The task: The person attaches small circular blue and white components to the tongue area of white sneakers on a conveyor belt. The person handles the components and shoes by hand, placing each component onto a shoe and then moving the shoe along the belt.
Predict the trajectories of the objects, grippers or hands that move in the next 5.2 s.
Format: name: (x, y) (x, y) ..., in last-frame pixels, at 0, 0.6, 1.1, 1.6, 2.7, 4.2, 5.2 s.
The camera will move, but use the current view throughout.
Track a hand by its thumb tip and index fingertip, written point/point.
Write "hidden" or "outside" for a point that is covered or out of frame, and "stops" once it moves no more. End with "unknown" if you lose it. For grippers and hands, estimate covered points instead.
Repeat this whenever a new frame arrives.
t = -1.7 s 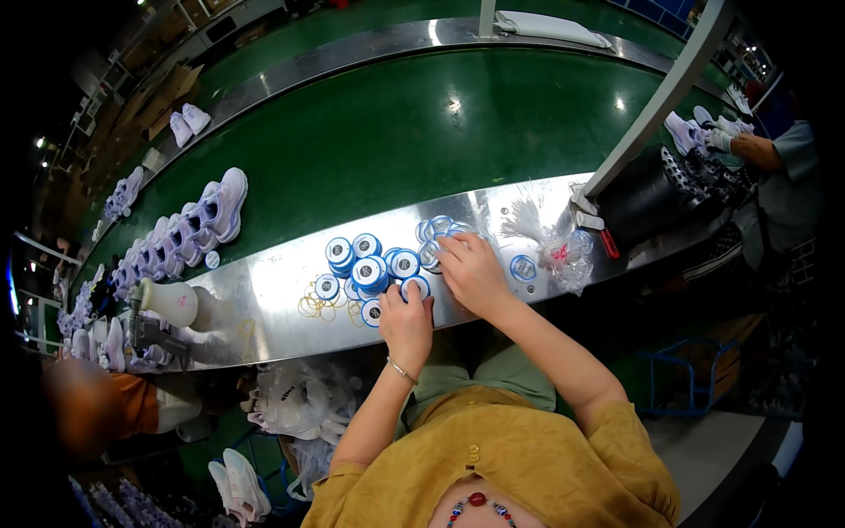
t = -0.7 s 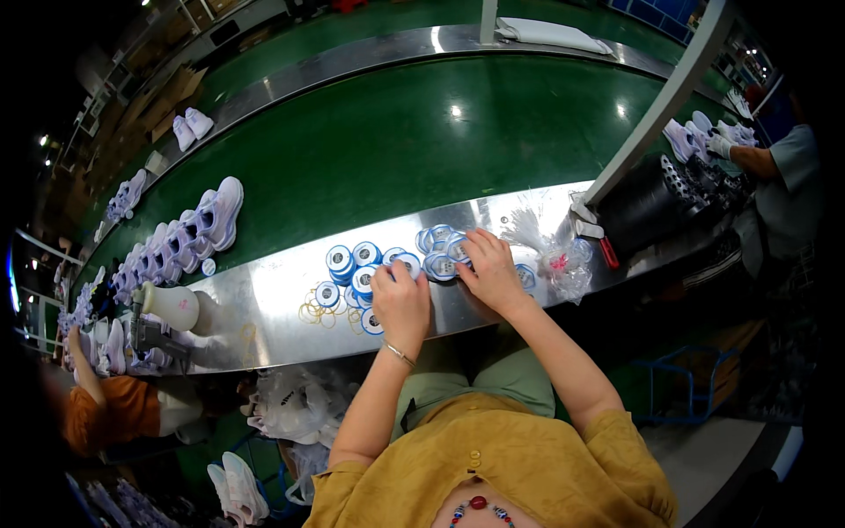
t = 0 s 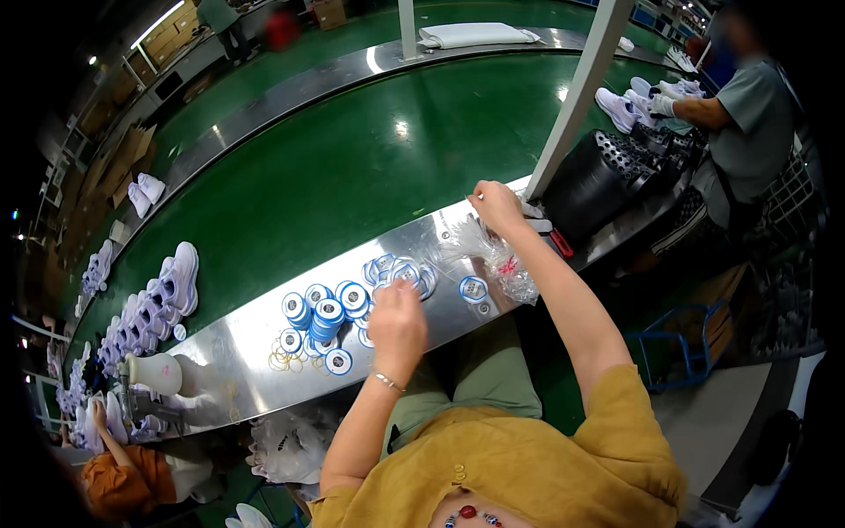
bag of clear plastic tag fasteners: (504, 269) (525, 275) (529, 262) stops
round blue and white tag with black center: (338, 360) (338, 360) (338, 360) (338, 360) (338, 360) (338, 360) (365, 353)
round blue-rimmed tag with grey print: hidden hidden hidden hidden (397, 277) (431, 335) (425, 355)
left hand: (414, 297)/(412, 286) (518, 274)/(515, 252) (411, 308)/(407, 294) (402, 306)/(397, 292) (402, 281)/(393, 269) (424, 335)/(425, 333) (374, 357)/(358, 346)
right hand: (474, 198)/(477, 195) (525, 167)/(517, 166) (428, 274)/(440, 264) (429, 261)/(436, 263) (437, 268)/(441, 269) (435, 335)/(433, 328) (421, 345)/(423, 345)

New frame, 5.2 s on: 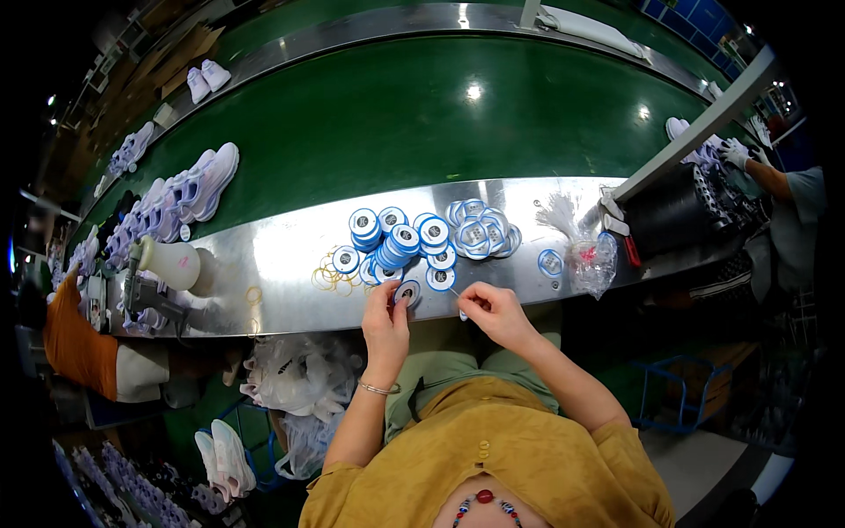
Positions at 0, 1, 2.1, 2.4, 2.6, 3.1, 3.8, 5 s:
round blue and white tag with black center: (407, 293) (482, 283) (512, 304) (537, 302) (560, 304) (599, 283) hidden hidden
left hand: (409, 300)/(396, 284) (465, 290)/(445, 251) (478, 296)/(483, 286) (499, 294)/(501, 290) (514, 298)/(514, 295) (509, 251)/(511, 250) (499, 235)/(502, 237) (537, 250)/(542, 253)
right hand: (463, 302)/(464, 302) (481, 294)/(484, 296) (499, 306)/(500, 304) (517, 306)/(520, 295) (526, 312)/(530, 297) (553, 306)/(560, 304) (535, 283)/(535, 281) (568, 246)/(568, 236)

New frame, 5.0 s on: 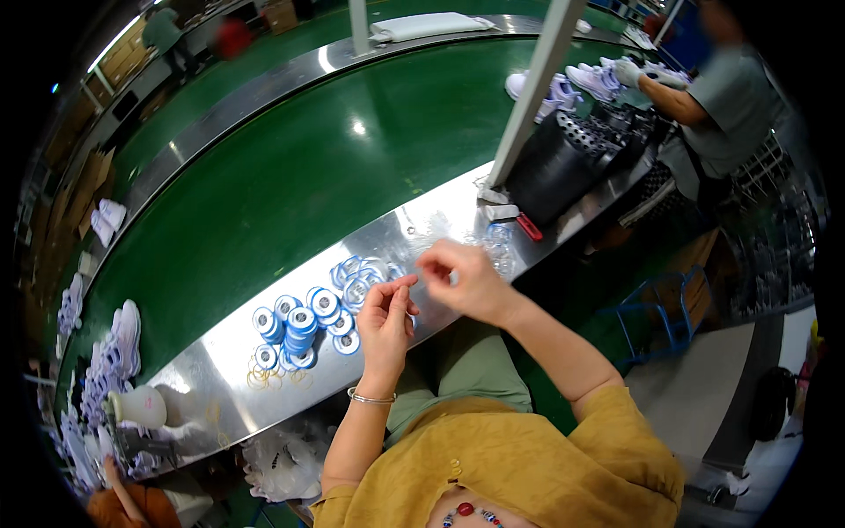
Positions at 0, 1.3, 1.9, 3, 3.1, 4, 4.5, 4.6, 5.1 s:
bag of clear plastic tag fasteners: (494, 253) (469, 257) (469, 264) (465, 269) stops
round blue-rimmed tag set on a loop: hidden (491, 237) (496, 249) (496, 249) (496, 249) hidden hidden hidden (243, 408)
left hand: (403, 288)/(410, 287) (465, 270)/(463, 266) (457, 276)/(457, 273) (451, 274)/(452, 268) (452, 274)/(452, 267) (438, 241)/(451, 241) (249, 353)/(256, 346) (225, 370)/(231, 364) (206, 362)/(211, 359)
right hand: (429, 272)/(424, 263) (501, 251)/(496, 243) (466, 204)/(463, 197) (453, 193)/(450, 190) (457, 190)/(453, 184) (450, 220)/(440, 198) (289, 378)/(280, 365) (265, 397)/(261, 386) (258, 391)/(251, 379)

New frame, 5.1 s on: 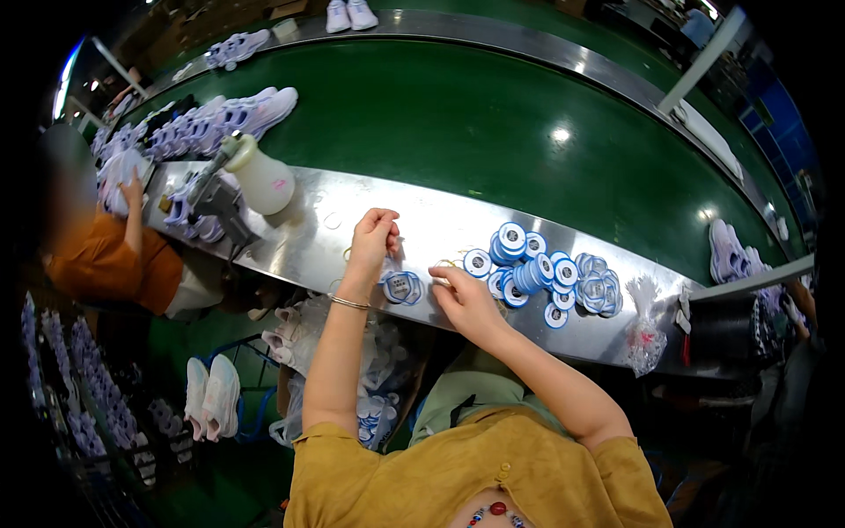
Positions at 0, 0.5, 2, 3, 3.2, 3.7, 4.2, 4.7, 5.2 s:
round blue and white tag with black center: (477, 263) (477, 263) (510, 267) (552, 298) stops
left hand: (389, 213)/(397, 215) (394, 210)/(378, 189) (510, 271)/(506, 257) (533, 321)/(528, 298) (530, 330)/(521, 319) (496, 306)/(493, 306) (435, 235)/(432, 232) (608, 317)/(615, 308) (642, 344)/(650, 326)
right hand: (439, 287)/(437, 271) (504, 335)/(499, 322) (638, 344)/(639, 336) (665, 290)/(663, 286) (662, 283)/(660, 280) (677, 295)/(676, 291) (687, 299)/(687, 295) (655, 269)/(656, 272) (692, 270)/(691, 269)

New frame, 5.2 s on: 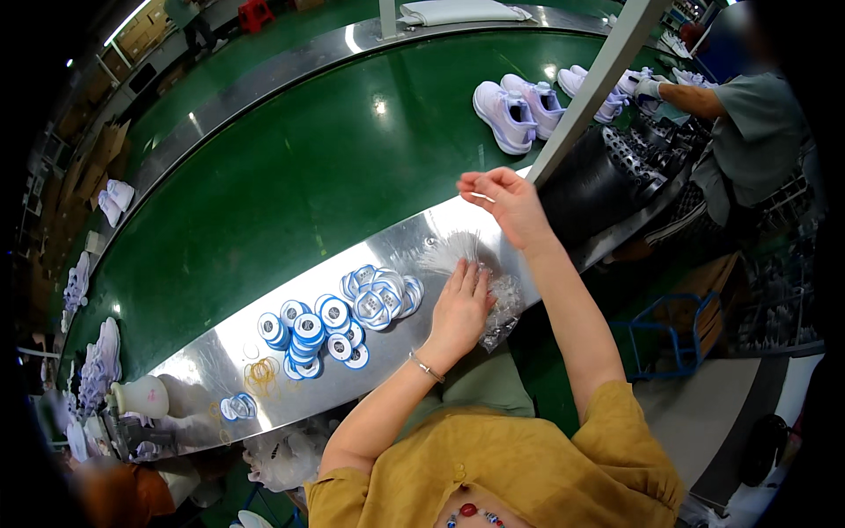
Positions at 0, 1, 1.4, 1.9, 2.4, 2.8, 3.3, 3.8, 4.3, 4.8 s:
round blue-rimmed tag with grey print: hidden (375, 310) (372, 312) (374, 332) (378, 342) (378, 345) (383, 364) (376, 387) (403, 369) (411, 368)
left hand: (490, 295)/(484, 271) (382, 313)/(364, 296) (376, 312)/(366, 304) (377, 333)/(374, 329) (379, 344)/(373, 337) (376, 345)/(373, 340) (370, 362)/(378, 360) (368, 376)/(372, 380) (357, 353)/(345, 342) (341, 355)/(334, 345)
right hand: (479, 180)/(476, 181) (430, 304)/(432, 307) (416, 309)/(418, 310) (391, 330)/(393, 326) (387, 328)/(389, 323) (386, 337)/(391, 337) (388, 358)/(384, 349) (383, 386)/(385, 381) (395, 360)/(403, 359) (404, 355)/(411, 355)

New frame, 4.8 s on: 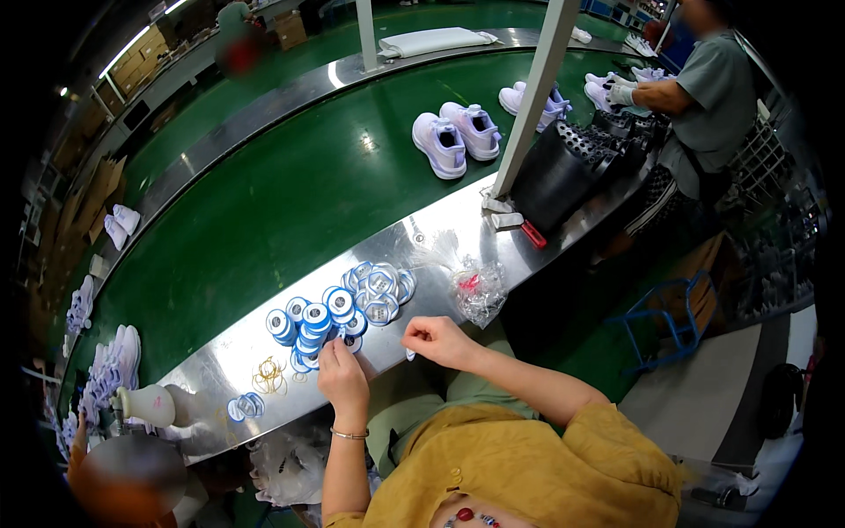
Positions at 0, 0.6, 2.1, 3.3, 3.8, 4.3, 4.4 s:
round blue and white tag with black center: (335, 339) (383, 329) (374, 355) (240, 384) (241, 374) stops
round blue-rimmed tag with grey print: (411, 354) (409, 327) (381, 353) (238, 386) (241, 373) stops
left hand: (344, 347)/(338, 336) (382, 338)/(365, 323) (371, 346)/(375, 342) (207, 368)/(211, 371) (178, 372)/(172, 369) (432, 304)/(431, 285) (458, 297)/(456, 276)
right hand: (403, 339)/(409, 340) (407, 315)/(408, 318) (386, 342)/(388, 341) (289, 374)/(286, 375) (468, 223)/(463, 223) (448, 215)/(448, 207) (445, 218)/(444, 211)

